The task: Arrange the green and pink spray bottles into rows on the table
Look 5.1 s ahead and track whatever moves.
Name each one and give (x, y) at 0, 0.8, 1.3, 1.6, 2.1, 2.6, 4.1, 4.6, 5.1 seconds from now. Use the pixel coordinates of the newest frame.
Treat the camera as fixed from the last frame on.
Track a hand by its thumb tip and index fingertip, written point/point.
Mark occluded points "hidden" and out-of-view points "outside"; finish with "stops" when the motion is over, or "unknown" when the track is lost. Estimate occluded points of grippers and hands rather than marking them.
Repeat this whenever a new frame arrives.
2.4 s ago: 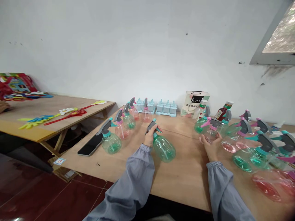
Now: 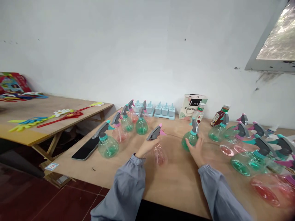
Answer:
pink spray bottle: (159, 152) (162, 155) (163, 153) (162, 154) (142, 144) (136, 136) stops
green spray bottle: (190, 139) (184, 147) (184, 148) (184, 148) (185, 147) (184, 148) (159, 156) (159, 156) (160, 154)
pink spray bottle: (273, 188) (273, 188) (273, 188) (273, 188) (273, 188) (273, 188) hidden (190, 149) (184, 149)
left hand: (162, 138)/(161, 131) (158, 140)/(158, 137) (159, 138)/(155, 138) (158, 139)/(156, 137) (146, 133)/(145, 127) (141, 122)/(126, 116) (162, 139)/(162, 134) (156, 138)/(158, 136) (155, 134)/(155, 135)
right hand: (186, 138)/(195, 133) (181, 149)/(187, 141) stops

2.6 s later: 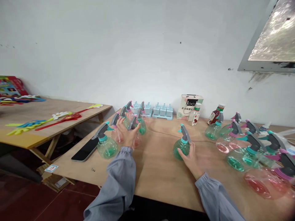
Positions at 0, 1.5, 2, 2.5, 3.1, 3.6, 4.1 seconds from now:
green spray bottle: (182, 147) (157, 155) (157, 155) (158, 153) (157, 153) (131, 163) (129, 151)
pink spray bottle: (267, 180) hidden (187, 149) (182, 148) stops
left hand: (139, 123)/(125, 118) (159, 138)/(160, 134) (154, 137)/(156, 136) (153, 134)/(153, 135) (151, 136)/(151, 138) (134, 141)/(134, 138) (124, 142)/(113, 139)

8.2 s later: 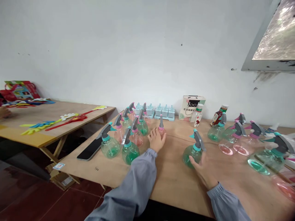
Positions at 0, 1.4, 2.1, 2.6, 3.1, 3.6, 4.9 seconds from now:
pink spray bottle: (161, 130) (159, 114) stops
green spray bottle: (193, 154) (166, 149) (163, 153) (162, 150) (161, 149) (157, 147) (156, 124)
pink spray bottle: (229, 143) (229, 143) (218, 144) (192, 148) (192, 148) (191, 147) (184, 153)
left hand: (164, 134)/(158, 128) (172, 135)/(171, 131) (171, 136)/(169, 142) (167, 134)/(167, 134) (163, 134)/(164, 138) (162, 135)/(161, 135) (186, 152)/(175, 132)
right hand: (189, 155)/(195, 145) (214, 144)/(235, 141) (208, 144)/(226, 139) (185, 152)/(199, 142) (185, 153)/(198, 142) (185, 153)/(198, 143) (180, 158)/(186, 148)

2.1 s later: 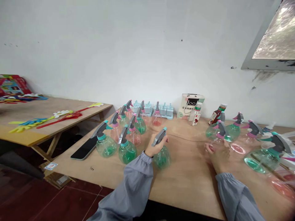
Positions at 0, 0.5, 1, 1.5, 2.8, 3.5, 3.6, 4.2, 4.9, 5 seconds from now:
green spray bottle: (161, 153) (160, 151) (159, 150) (155, 147) (154, 123) stops
pink spray bottle: (216, 144) (191, 147) (190, 147) (190, 147) (182, 152) (161, 157) (161, 157) (161, 157) (159, 156) (157, 156)
green spray bottle: (213, 129) (213, 129) (213, 129) (213, 129) (213, 129) (213, 129) (214, 130) (206, 131) (190, 149) (189, 149)
left hand: (169, 136)/(167, 141) (166, 133)/(165, 133) (161, 133)/(162, 138) (161, 134)/(159, 134) (185, 151)/(173, 131) (163, 142)/(163, 138) (163, 142)/(164, 139) (164, 139)/(164, 137) (161, 132)/(160, 139) (161, 133)/(161, 140)
right hand: (206, 143)/(223, 139) (183, 151)/(197, 141) (183, 152)/(196, 141) (183, 152)/(196, 142) (178, 158)/(184, 147) (210, 127)/(224, 127) (208, 130)/(221, 131) (198, 132)/(213, 130) (184, 155)/(195, 145) (184, 156)/(195, 145)

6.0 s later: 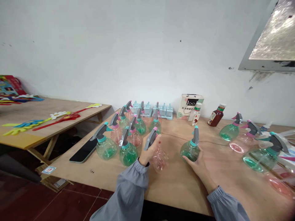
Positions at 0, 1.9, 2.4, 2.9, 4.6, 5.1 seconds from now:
pink spray bottle: (159, 156) (155, 135) stops
green spray bottle: (190, 149) (170, 165) (160, 162) (157, 165) (154, 162) (153, 160)
pink spray bottle: (281, 181) (281, 181) hidden hidden (202, 159) (202, 160)
left hand: (160, 134)/(159, 140) (177, 151)/(172, 140) (162, 148)/(164, 143) (157, 150)/(160, 143) (156, 150)/(159, 144) (163, 146)/(145, 134)
right hand: (184, 156)/(195, 145) (206, 164)/(214, 152) unknown

